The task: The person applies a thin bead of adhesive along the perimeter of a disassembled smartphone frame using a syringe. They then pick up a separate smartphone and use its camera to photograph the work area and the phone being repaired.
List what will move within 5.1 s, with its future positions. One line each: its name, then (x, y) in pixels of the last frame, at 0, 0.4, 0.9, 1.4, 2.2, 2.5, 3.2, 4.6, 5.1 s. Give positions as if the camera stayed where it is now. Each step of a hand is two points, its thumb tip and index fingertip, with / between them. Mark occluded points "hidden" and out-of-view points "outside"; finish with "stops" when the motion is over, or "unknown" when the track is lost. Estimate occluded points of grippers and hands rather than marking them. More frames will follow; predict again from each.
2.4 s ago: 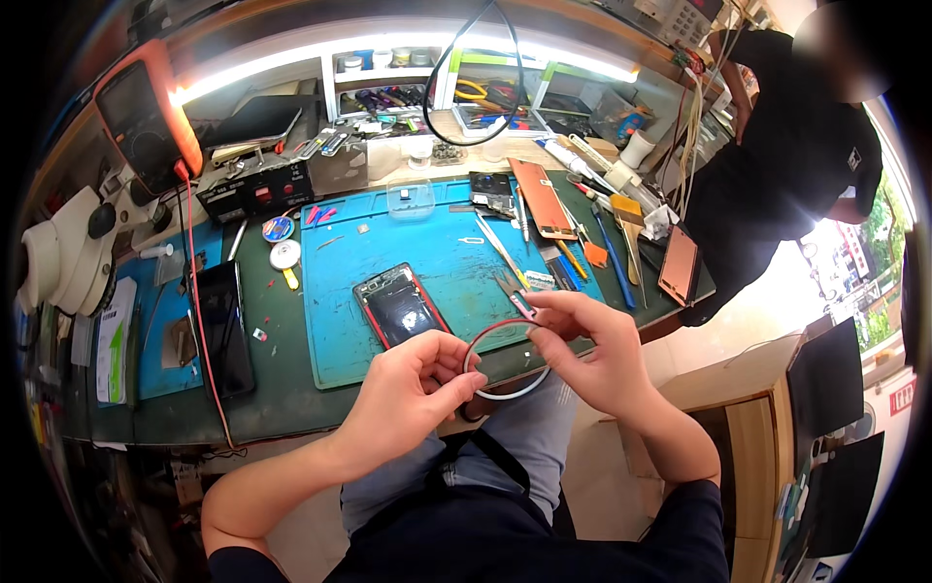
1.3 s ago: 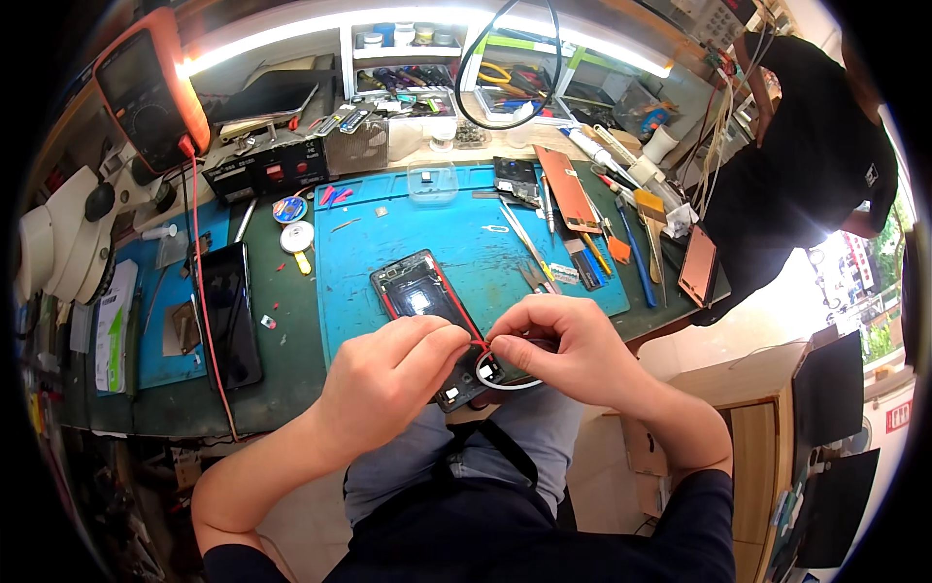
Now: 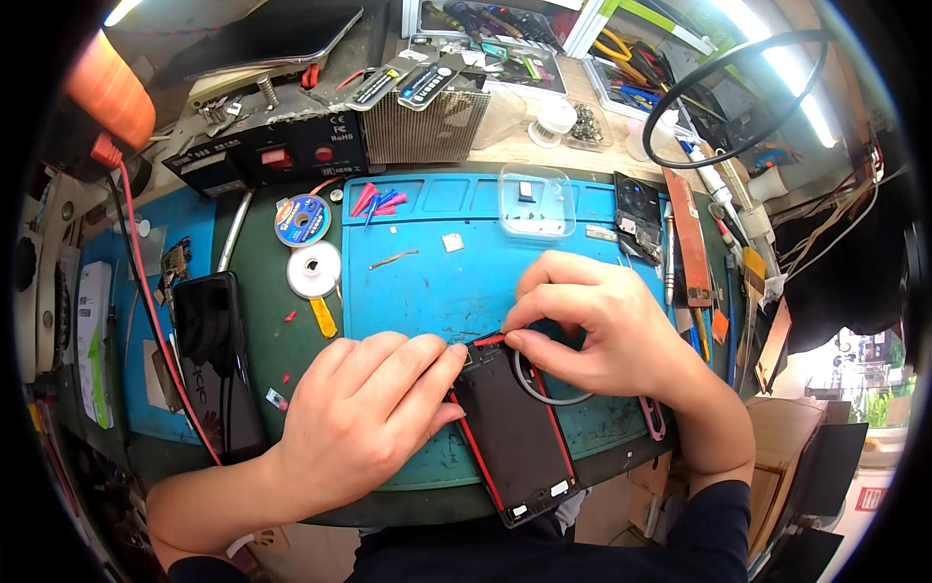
thin red adhesive tape roll: (555, 367) (553, 369) (552, 369) (551, 369) (550, 367) (552, 367) (551, 365) (454, 270) (448, 275)
pink-handled thread snips: (652, 415) (652, 415) (652, 415) (652, 415) (652, 415) (652, 415) (652, 415) (533, 392) (500, 359)
left hand: (436, 415)/(455, 355) (439, 418)/(452, 354) (445, 422)/(456, 353) (442, 423)/(460, 356) (441, 422)/(455, 357) (443, 420)/(460, 350) (436, 414)/(471, 349) (425, 327)/(418, 316) (420, 334)/(413, 322)
right hand: (520, 342)/(524, 331) (519, 343)/(521, 333) (519, 342)/(521, 334) (522, 342)/(522, 332) (516, 337)/(520, 329) (517, 341)/(520, 331) (518, 340)/(519, 329) (532, 417)/(557, 367) (498, 389)/(521, 344)

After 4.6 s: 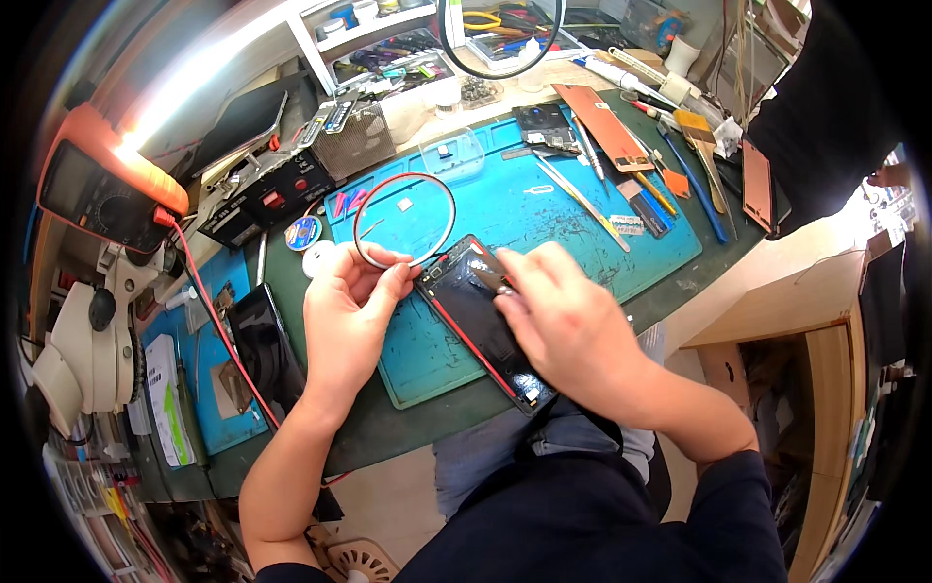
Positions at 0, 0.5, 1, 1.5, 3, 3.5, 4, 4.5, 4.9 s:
thin red adhesive tape roll: (405, 220) (401, 224) (401, 223) (393, 220) (546, 359) (537, 353) (525, 338) (511, 301) (508, 262)
pink-handled thread snips: (495, 283) (468, 272) (463, 269) (469, 262) (548, 239) stops
left hand: (401, 267)/(394, 261) (398, 272)/(390, 265) (399, 272)/(392, 265) (395, 268)/(386, 263) (508, 363)/(505, 344) (480, 352)/(478, 339) (443, 351)/(453, 324) (431, 323)/(439, 304) (426, 319)/(421, 286)
right hand: (506, 305)/(508, 258) (477, 298)/(480, 257) (480, 290)/(486, 258) (479, 287)/(487, 252) (549, 335)/(548, 323) (522, 344)/(525, 330) (503, 329)/(504, 318) (484, 297)/(489, 294) (479, 259)/(483, 256)

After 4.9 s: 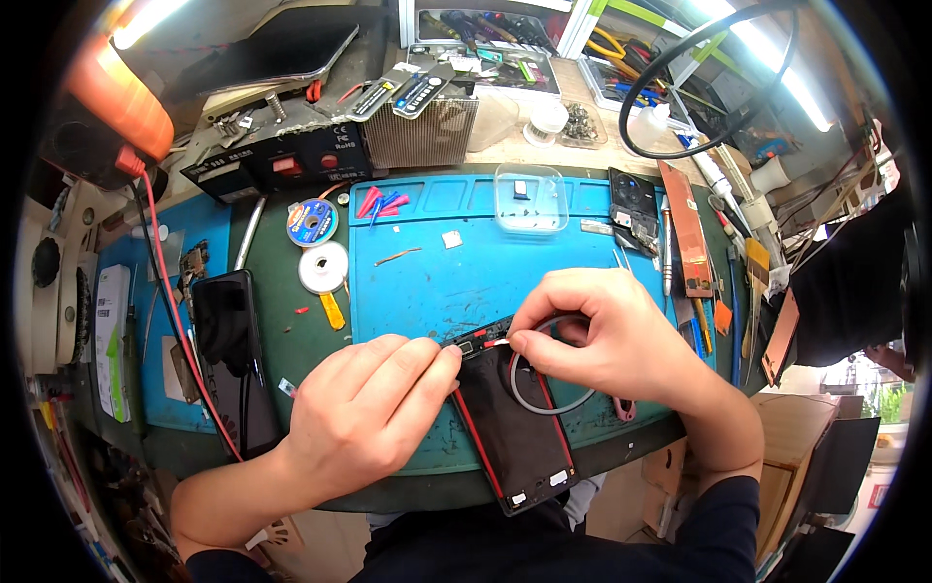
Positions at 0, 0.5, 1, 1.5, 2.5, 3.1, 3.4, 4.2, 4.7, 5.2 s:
thin red adhesive tape roll: (553, 364) (541, 363) (539, 363) (538, 363) (544, 359) (546, 359) (547, 361) (480, 306) (470, 303) (462, 292)
pink-handled thread snips: (623, 407) (623, 407) (623, 407) (623, 407) (623, 407) (623, 407) (623, 407) (623, 407) (529, 408) (507, 369)
left hand: (436, 386)/(447, 355) (447, 408)/(459, 355) (448, 408)/(461, 350) (446, 407)/(468, 349) (450, 405)/(466, 349) (451, 401)/(469, 348) (449, 399)/(467, 349) (433, 334)/(429, 324) (433, 332)/(422, 322) (430, 332)/(420, 319)
right hand: (522, 345)/(526, 340) (515, 345)/(521, 339) (510, 345)/(520, 340) (510, 345)/(520, 340) (513, 342)/(523, 332) (511, 344)/(523, 331) (513, 342)/(525, 327) (620, 373)/(631, 338) (521, 410)/(547, 370) (503, 386)/(526, 349)

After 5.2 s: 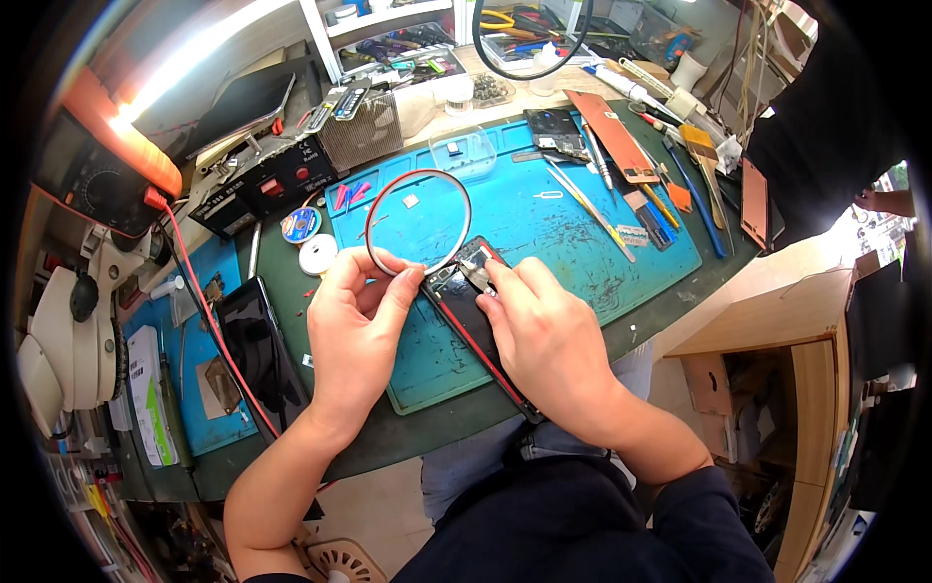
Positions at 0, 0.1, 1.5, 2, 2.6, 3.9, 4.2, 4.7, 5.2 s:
thin red adhesive tape roll: (418, 223) (417, 223) (403, 215) (535, 367) (599, 415) (690, 171) stops
black phone frame with red tape edges: (470, 318) (470, 318) (470, 318) (470, 318) (470, 318) (506, 327) stops
pink-handled thread snips: (478, 277) (477, 277) (503, 285) (570, 271) stops
long metal tweezers: hidden hidden hidden (722, 214) (722, 214) (722, 214) (729, 208) (739, 199) (659, 231)
left hand: (411, 274)/(400, 267) (410, 274)/(400, 267) (385, 259)/(380, 234) (492, 367)/(505, 339) (578, 406)/(572, 386) (508, 364)/(481, 295) (506, 362)/(478, 293) (503, 358)/(482, 297) (486, 348)/(461, 315)
right hand: (488, 304)/(497, 268) (487, 303)/(496, 267) (494, 296)/(508, 251) (589, 365)/(578, 328) (636, 435)/(629, 422) (617, 258)/(614, 233) (692, 198)/(697, 199) (768, 222)/(770, 217) (703, 205)/(705, 195)

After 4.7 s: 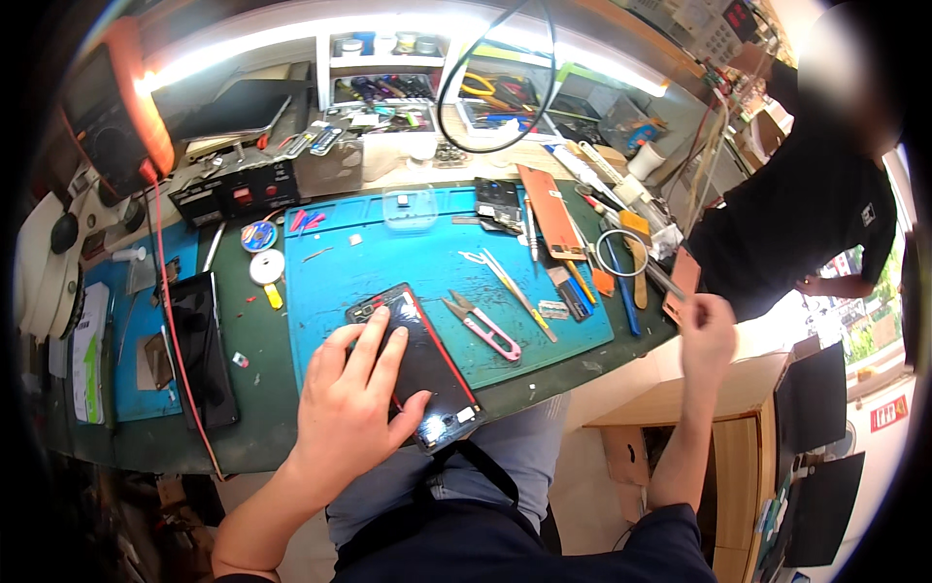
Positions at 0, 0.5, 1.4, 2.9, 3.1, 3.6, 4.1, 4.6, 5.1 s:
black phone frame with red tape edges: (418, 366) (412, 366) (418, 372) (388, 351) stops
long metal tweezers: (663, 280) (557, 300) (527, 363) (627, 304) stops
white glue syringe gun: (623, 185) (623, 185) (623, 185) (615, 188) (612, 165) (681, 196) (800, 260) (711, 405) (696, 528)
left hand: (409, 395)/(396, 336) (394, 382)/(376, 348) (357, 375)/(400, 328) (304, 473)/(298, 403) (306, 465)/(300, 404) (300, 446)/(293, 398) (309, 445)/(302, 415) (563, 432)/(569, 425) (547, 530)/(529, 544)
right hand: (690, 303)/(692, 298) (608, 282)/(611, 273) (497, 354)/(497, 314) (622, 209)/(630, 193) (630, 194)/(634, 165) (680, 224)/(706, 192) (786, 285)/(785, 249) (690, 443)/(690, 360) (631, 558)/(681, 508)

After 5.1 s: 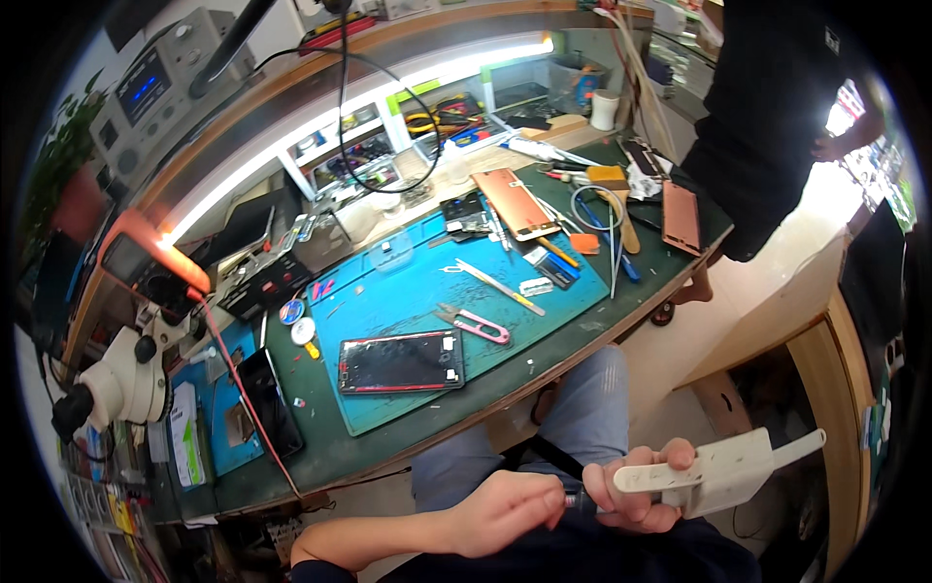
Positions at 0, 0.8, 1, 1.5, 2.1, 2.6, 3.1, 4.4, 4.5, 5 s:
white glue syringe gun: (706, 478) (701, 358) (716, 341) (750, 306) (747, 301) (762, 301) (738, 308) (701, 337) (702, 337) (730, 357)
blue dispensing needle tip: hidden hidden hidden hidden hidden (525, 137) (609, 306) (590, 352) (590, 352) (590, 368)
left hand: (559, 497)/(547, 514) (320, 287)/(317, 283) (322, 288)/(318, 283) (472, 149)/(471, 149) (456, 139)/(453, 135) (521, 147)/(519, 143) (612, 313)/(612, 303) (593, 361)/(590, 346) (594, 360)/(590, 346) (600, 374)/(598, 347)
right hand: (641, 520)/(681, 456) (689, 393)/(686, 329) (695, 382)/(692, 323) (727, 361)/(731, 313) (726, 352)/(727, 312) (737, 350)/(737, 307) (716, 311)/(698, 255) (685, 323)/(660, 268) (684, 323)/(659, 268) (691, 353)/(681, 274)

